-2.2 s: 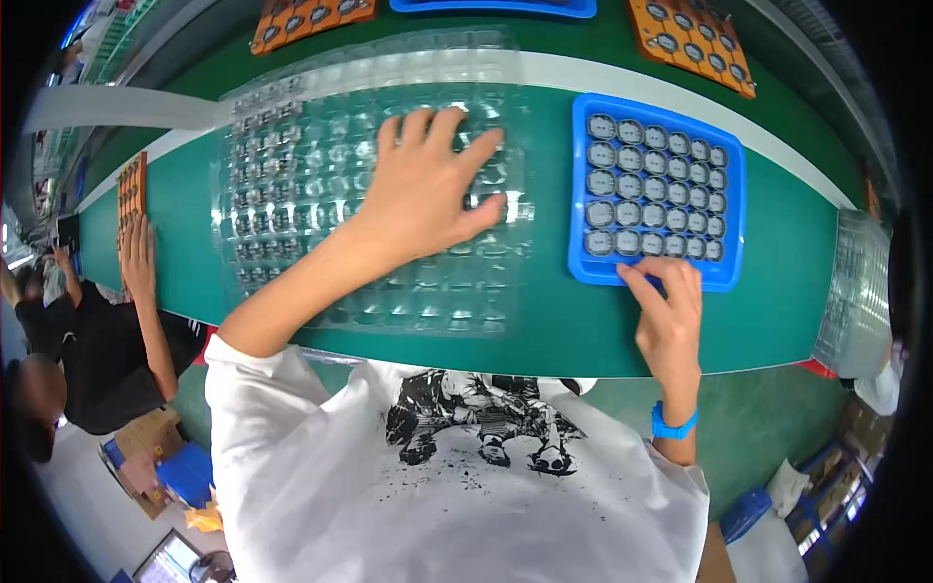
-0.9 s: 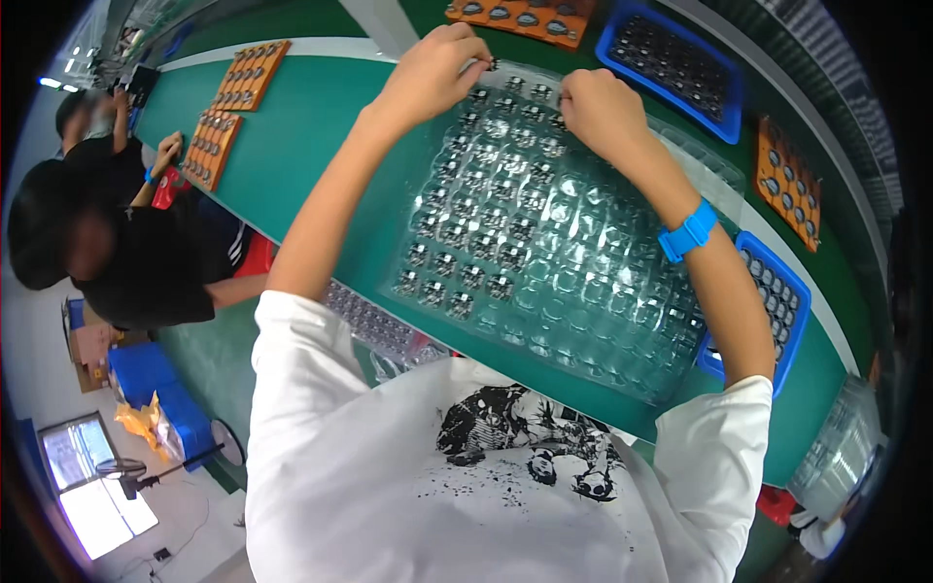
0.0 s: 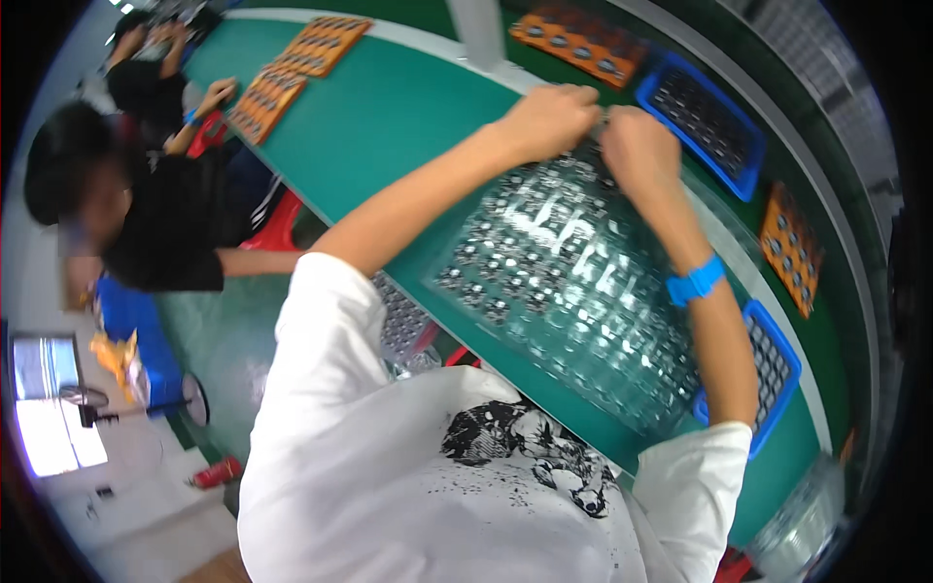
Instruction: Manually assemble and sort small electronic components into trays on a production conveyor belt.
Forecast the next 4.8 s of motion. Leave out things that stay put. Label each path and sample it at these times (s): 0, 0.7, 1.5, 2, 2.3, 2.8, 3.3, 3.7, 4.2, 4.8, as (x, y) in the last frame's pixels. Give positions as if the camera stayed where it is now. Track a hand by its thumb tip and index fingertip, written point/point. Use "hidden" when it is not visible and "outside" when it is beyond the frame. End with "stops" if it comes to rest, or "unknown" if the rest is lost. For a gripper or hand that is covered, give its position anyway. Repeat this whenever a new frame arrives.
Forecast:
small black circuit component: hidden (699, 195) (781, 335) (751, 317) stops
small black circuit component: hidden hidden (740, 280) (737, 303) hidden hidden hidden hidden (738, 307) (736, 304)
left hand: (577, 129)/(580, 121) (570, 120)/(574, 110) (734, 278)/(742, 272) (734, 306)/(737, 300) (730, 307)/(733, 301) unknown
right hand: (612, 130)/(612, 128) (712, 199)/(712, 195) (779, 346)/(781, 341) (751, 326)/(755, 320) (747, 325)/(751, 319) (747, 327)/(750, 321) (744, 328)/(748, 322) (765, 324)/(768, 316) (757, 335)/(760, 329) (754, 333)/(756, 328)

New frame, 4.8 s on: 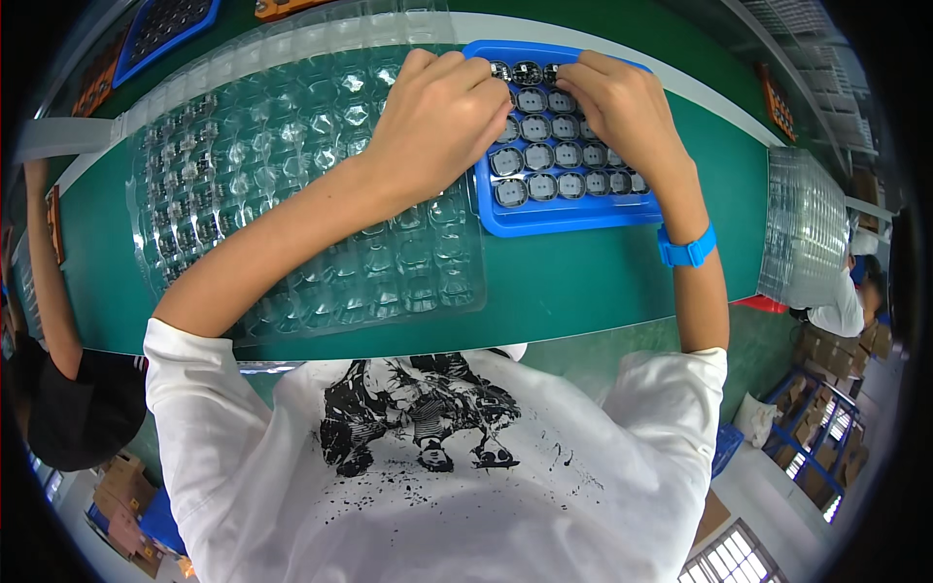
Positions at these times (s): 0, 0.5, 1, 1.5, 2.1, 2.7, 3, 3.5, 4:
small black circuit component: (553, 73) (554, 73) (551, 75) hidden hidden hidden hidden hidden (583, 71)
small black circuit component: hidden hidden hidden (495, 101) (517, 98) hidden hidden hidden (522, 97)
left hand: (501, 111)/(490, 111) (503, 113)/(491, 114) (501, 116)/(489, 118) (465, 112)/(470, 101) (394, 127)/(400, 108) (152, 138)/(157, 125) (148, 120)/(149, 112) (186, 116)/(183, 107) (163, 144)/(158, 118)
right hand: (567, 84)/(566, 77) (573, 80)/(571, 71) (566, 85)/(567, 78) (517, 115)/(514, 97) (517, 112)/(517, 94) (229, 98)/(236, 87) (221, 82)/(232, 74) (216, 108)/(223, 96) (179, 142)/(172, 135)

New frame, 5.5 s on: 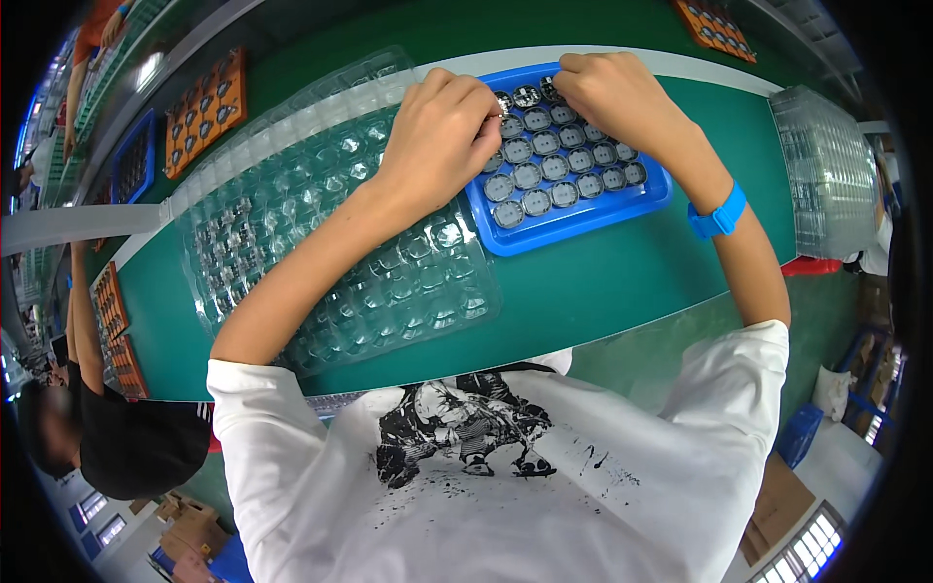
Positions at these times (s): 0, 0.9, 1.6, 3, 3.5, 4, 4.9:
right hand: (571, 92)/(579, 90) (573, 93)/(572, 85) (569, 96)/(572, 91) (602, 91)/(597, 82) (603, 91)/(595, 82) (593, 96)/(583, 74) (626, 87)/(623, 74)

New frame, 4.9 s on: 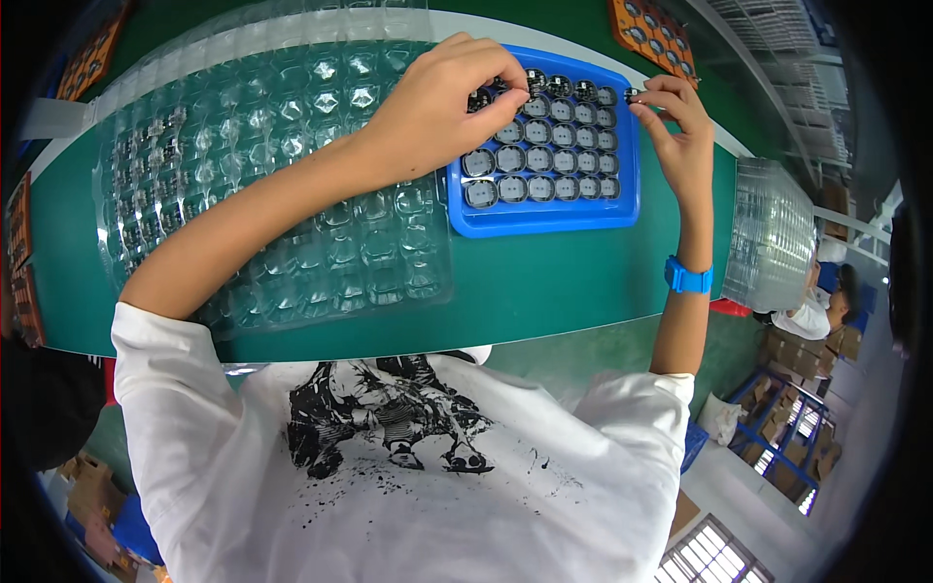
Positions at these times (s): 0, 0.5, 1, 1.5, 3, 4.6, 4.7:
small black circuit component: (631, 96) (611, 96) (609, 97) (606, 94) hidden (616, 108) (616, 108)
small black circuit component: hidden hidden hidden hidden hidden (249, 56) (283, 58)
left hand: (518, 103)/(512, 90) (517, 107)/(511, 95) (517, 109)/(512, 97) (511, 112)/(507, 105) (204, 81)/(194, 79) (228, 76)/(230, 61) (265, 74)/(269, 56)
right hand: (633, 108)/(636, 96) (628, 106)/(626, 97) (621, 107)/(620, 98) (619, 104)/(617, 90) (288, 29)/(295, 15) (629, 91)/(631, 84) (633, 105)/(636, 99)

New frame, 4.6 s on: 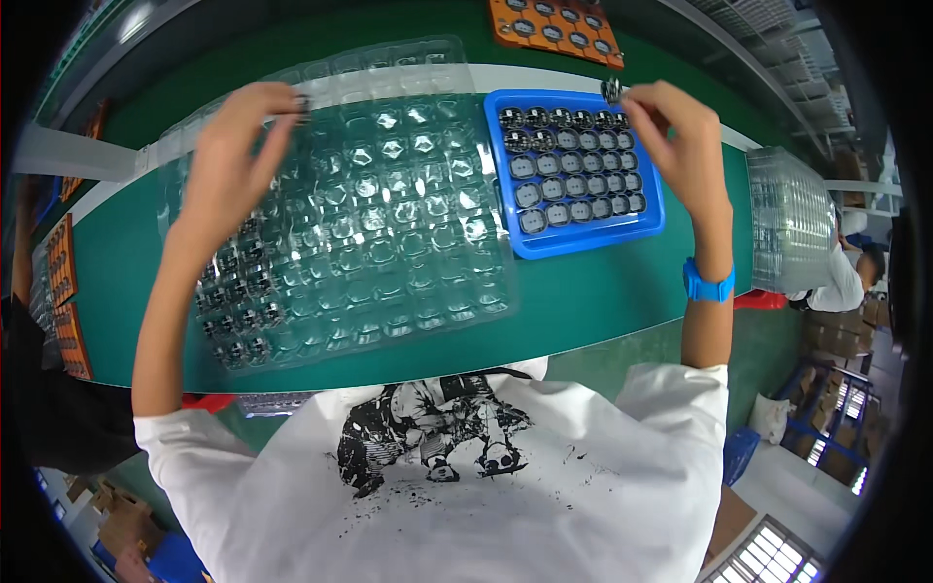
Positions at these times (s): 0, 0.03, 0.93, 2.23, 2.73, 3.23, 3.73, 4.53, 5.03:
small black circuit component: (612, 90) (612, 98) (589, 136) stops
small black circuit component: (300, 106) (331, 107) hidden (570, 138) stops
left hand: (281, 125)/(283, 111) (315, 122)/(318, 107) (559, 145)/(558, 139) (562, 121)/(556, 113) (560, 110)/(549, 99) (579, 135)/(566, 115) (555, 138)/(553, 119) (559, 131)/(551, 124) (560, 130)/(550, 121)
right hand: (622, 102)/(623, 95) (629, 114)/(631, 108) (599, 151)/(597, 144) (610, 146)/(608, 137) (613, 147)/(607, 138) (619, 140)/(615, 121) (644, 140)/(639, 130) (631, 143)/(628, 133) (626, 143)/(623, 133)

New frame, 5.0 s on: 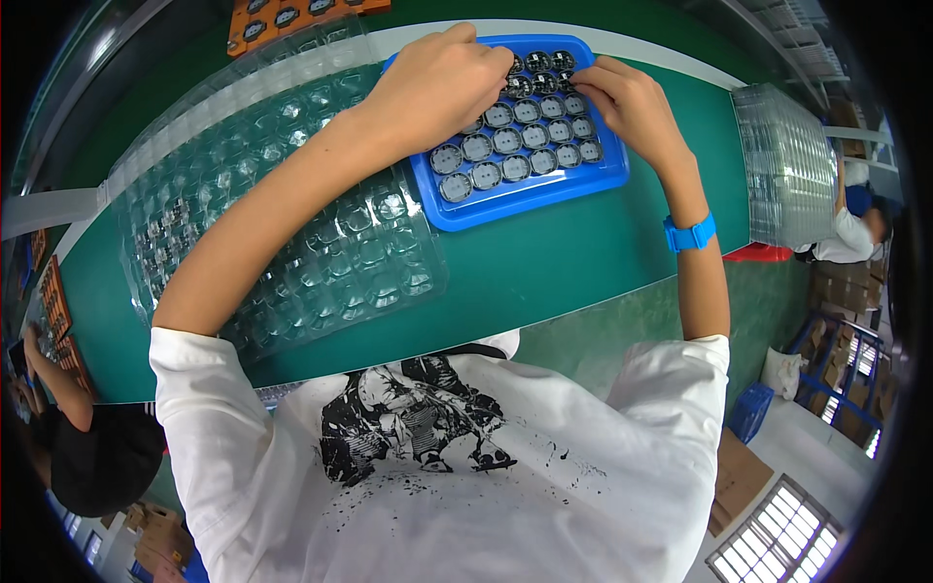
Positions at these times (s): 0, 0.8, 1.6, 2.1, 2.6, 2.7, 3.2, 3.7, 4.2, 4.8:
orange fixture board with oval parts: (299, 16) (299, 16) (299, 16) (299, 16) (299, 16) (299, 16) (299, 16) (166, 66) (170, 60) (153, 65)
left hand: (497, 83)/(484, 76) (485, 85)/(475, 77) (488, 89)/(479, 81) (481, 94)/(488, 89) (505, 92)/(489, 80) (489, 52)/(465, 36) (150, 51)/(153, 67) (155, 57)/(163, 72) (151, 63)/(161, 73) (134, 62)/(152, 58)
right hand: (583, 87)/(577, 76) (585, 84)/(583, 64) (588, 87)/(584, 70) (587, 88)/(584, 72) (592, 85)/(586, 78) (588, 86)/(584, 79) outside outside outside outside

